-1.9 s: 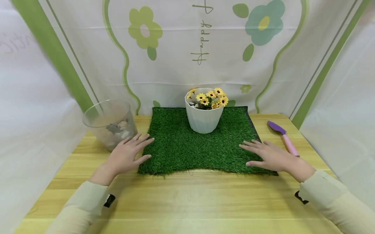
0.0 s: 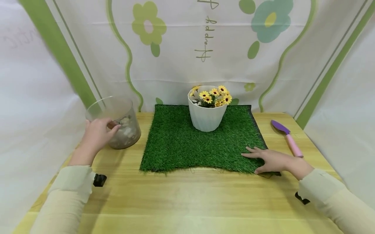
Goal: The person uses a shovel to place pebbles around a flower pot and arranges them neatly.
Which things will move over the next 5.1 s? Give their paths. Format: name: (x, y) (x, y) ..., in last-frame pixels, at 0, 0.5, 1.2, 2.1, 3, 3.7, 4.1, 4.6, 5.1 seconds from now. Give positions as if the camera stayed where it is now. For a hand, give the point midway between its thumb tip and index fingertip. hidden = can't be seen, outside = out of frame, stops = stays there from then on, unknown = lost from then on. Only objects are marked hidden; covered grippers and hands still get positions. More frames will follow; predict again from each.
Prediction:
clear plastic bucket of pebbles: (115, 122) (116, 123) (118, 130) (119, 137) (123, 148) (132, 155) (138, 158) (151, 168) (167, 172)
large tan pebble: hidden hidden hidden hidden (117, 151) (124, 161) (130, 163) (143, 169) (158, 171)
flat dark gray pebble: hidden hidden hidden (121, 137) (127, 148) (135, 157) (141, 160) (154, 168) (169, 173)
left hand: (116, 127) (116, 130) (117, 142) (116, 154) (119, 169) (121, 180) (123, 186) (133, 198) (147, 201)

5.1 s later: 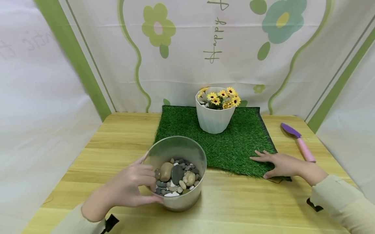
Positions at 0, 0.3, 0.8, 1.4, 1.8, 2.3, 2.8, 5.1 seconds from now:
clear plastic bucket of pebbles: (175, 173) (185, 174) (198, 178) (206, 179) stops
large tan pebble: (166, 172) (174, 172) (186, 174) (191, 176) stops
flat dark gray pebble: (177, 174) (185, 176) (197, 179) (203, 181) stops
left hand: (155, 202) (163, 202) (175, 205) (188, 207) (189, 177) (177, 157) (180, 165) (184, 168)
right hand: (257, 169) (257, 170) (257, 170) (258, 169) (258, 169) (266, 164) (289, 143) unknown

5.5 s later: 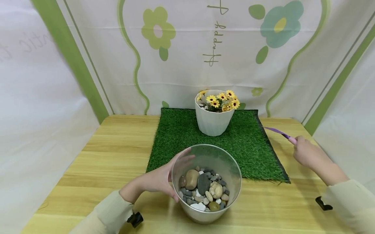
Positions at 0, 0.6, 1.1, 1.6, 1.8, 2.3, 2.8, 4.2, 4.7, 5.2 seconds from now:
purple trowel with pink handle: (286, 136) (272, 145) (265, 148) (258, 140) (255, 136) (232, 136) (223, 163) (214, 174) (207, 175) (209, 174)
right hand: (301, 145) (283, 154) (276, 155) (271, 148) (268, 144) (246, 141) (236, 165) (233, 175) (222, 174) (222, 175)

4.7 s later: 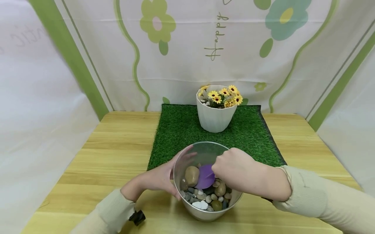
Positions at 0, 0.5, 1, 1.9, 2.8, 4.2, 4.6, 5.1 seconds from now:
purple trowel with pink handle: (210, 175) (213, 173) (214, 174) (218, 165) (233, 152) (260, 133) (265, 128) (255, 129)
large tan pebble: (192, 175) (188, 175) (187, 173) (189, 162) (207, 145) (241, 123) (248, 118) (240, 121)
right hand: (225, 173) (225, 174) (223, 174) (225, 166) (242, 153) (267, 136) (269, 131) (259, 131)

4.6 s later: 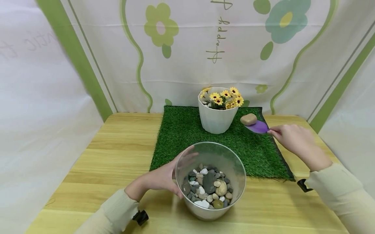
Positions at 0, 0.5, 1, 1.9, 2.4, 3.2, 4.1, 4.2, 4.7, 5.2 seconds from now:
purple trowel with pink handle: (265, 129) (256, 130) (250, 128) (256, 126) (267, 124) (267, 129) (247, 132) (242, 138) (225, 159) (226, 167)
large tan pebble: (248, 120) (241, 122) (237, 122) stops
right hand: (270, 132) (260, 132) (256, 132) (264, 130) (274, 127) (274, 130) (260, 133) (255, 138) (236, 161) (248, 167)

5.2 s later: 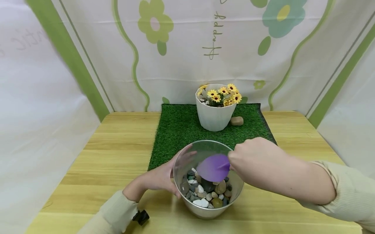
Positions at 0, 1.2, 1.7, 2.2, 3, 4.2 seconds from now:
purple trowel with pink handle: (224, 166) (208, 173) (212, 169) (208, 173) (214, 171) (225, 159)
flat dark gray pebble: (207, 185) (192, 167) (193, 172) (189, 175) (187, 170) (196, 152)
right hand: (246, 165) (218, 176) (226, 164) (219, 174) (226, 175) (235, 162)

